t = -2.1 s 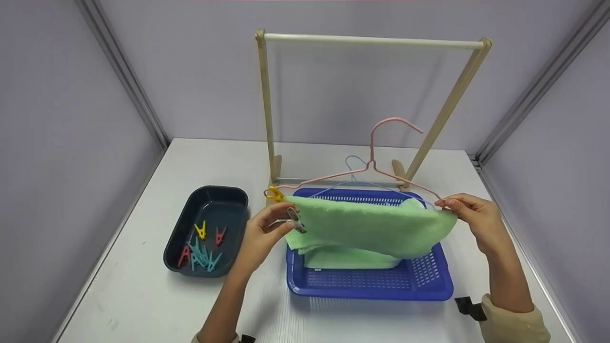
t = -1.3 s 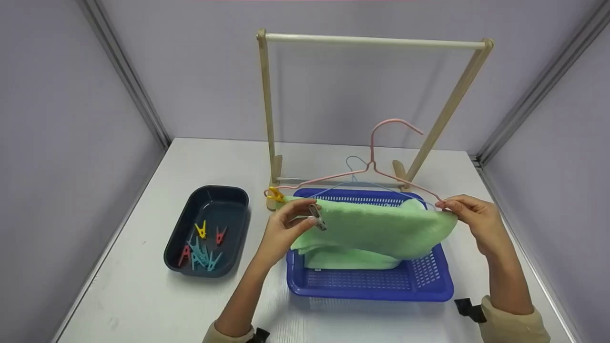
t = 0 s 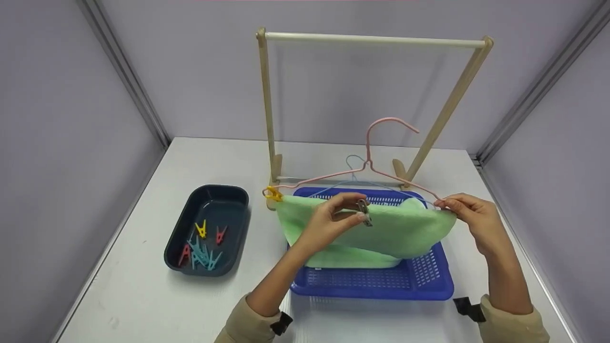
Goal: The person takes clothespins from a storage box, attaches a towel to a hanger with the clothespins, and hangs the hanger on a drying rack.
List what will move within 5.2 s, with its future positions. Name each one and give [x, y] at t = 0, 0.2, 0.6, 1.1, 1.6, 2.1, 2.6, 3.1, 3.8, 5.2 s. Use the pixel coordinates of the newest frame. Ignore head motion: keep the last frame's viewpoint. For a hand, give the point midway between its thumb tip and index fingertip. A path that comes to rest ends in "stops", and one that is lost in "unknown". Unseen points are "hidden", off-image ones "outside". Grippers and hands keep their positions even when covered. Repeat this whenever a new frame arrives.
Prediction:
pink wire hanger: [368, 163] [367, 161] [366, 161] [364, 161] [362, 161] [360, 162] [358, 162] [357, 163] [355, 164] [361, 161]
light green towel: [370, 232] [369, 233] [369, 234] [374, 236] [377, 237] [341, 220] [343, 222] [345, 222] [347, 225] [369, 229]
gray clothespin: [365, 212] [371, 211] [383, 209] [397, 206] [406, 204] [414, 204] [421, 203] [426, 206] stops
left hand: [363, 207] [369, 207] [381, 206] [392, 204] [402, 200] [411, 200] [419, 201] [424, 202] [422, 200] [381, 198]

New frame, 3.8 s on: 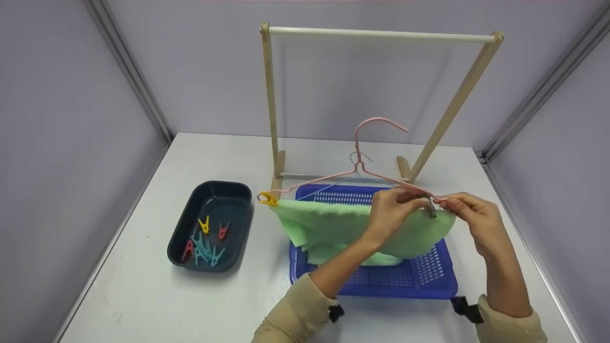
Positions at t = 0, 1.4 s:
light green towel: [351, 223] [373, 227]
left hand: [427, 198] [386, 197]

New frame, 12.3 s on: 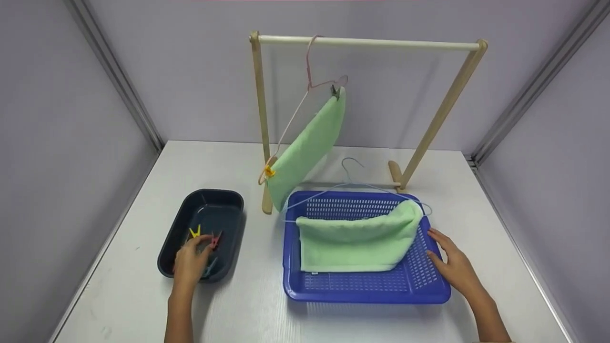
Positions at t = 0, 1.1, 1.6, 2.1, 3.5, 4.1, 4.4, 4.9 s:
yellow clothespin: [195, 232] [195, 232] [195, 232] [195, 232] hidden [211, 226] stops
left hand: [209, 241] [208, 247] [213, 238] [220, 234] [217, 234] [215, 234] [214, 236] [214, 231]

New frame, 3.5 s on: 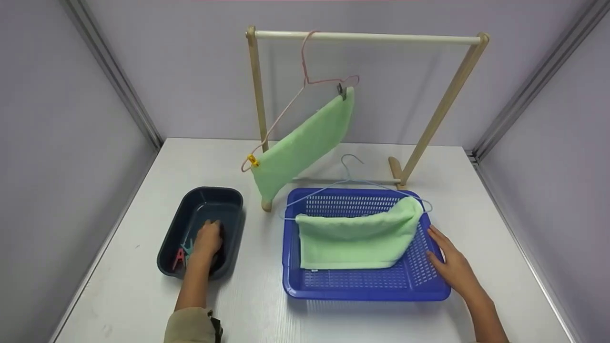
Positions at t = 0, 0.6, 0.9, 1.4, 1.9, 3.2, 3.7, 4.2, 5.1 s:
red clothespin: hidden hidden hidden [207, 232] [210, 230] [224, 223] stops
light blue wire hanger: [347, 177] [347, 177] [347, 177] [347, 177] [347, 177] [347, 177] [347, 177] [348, 178] [366, 177]
left hand: [217, 232] [214, 232] [213, 234] [213, 229] [217, 223] [231, 219] stops
right hand: [426, 242] [426, 242] [426, 242] [426, 242] [426, 242] [434, 213] [427, 203] [422, 203] [427, 213]

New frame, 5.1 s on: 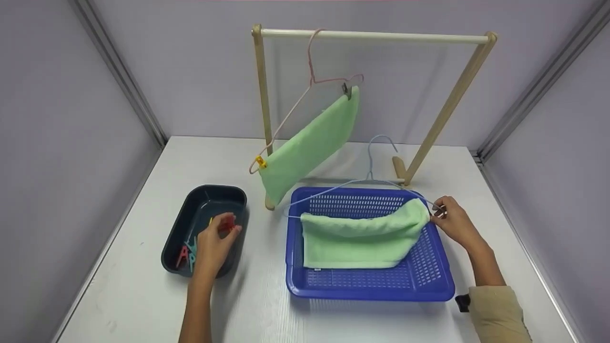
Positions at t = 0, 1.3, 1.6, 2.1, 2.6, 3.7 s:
light blue wire hanger: [370, 176] [378, 208] [374, 191] [372, 192] [373, 195] [372, 184]

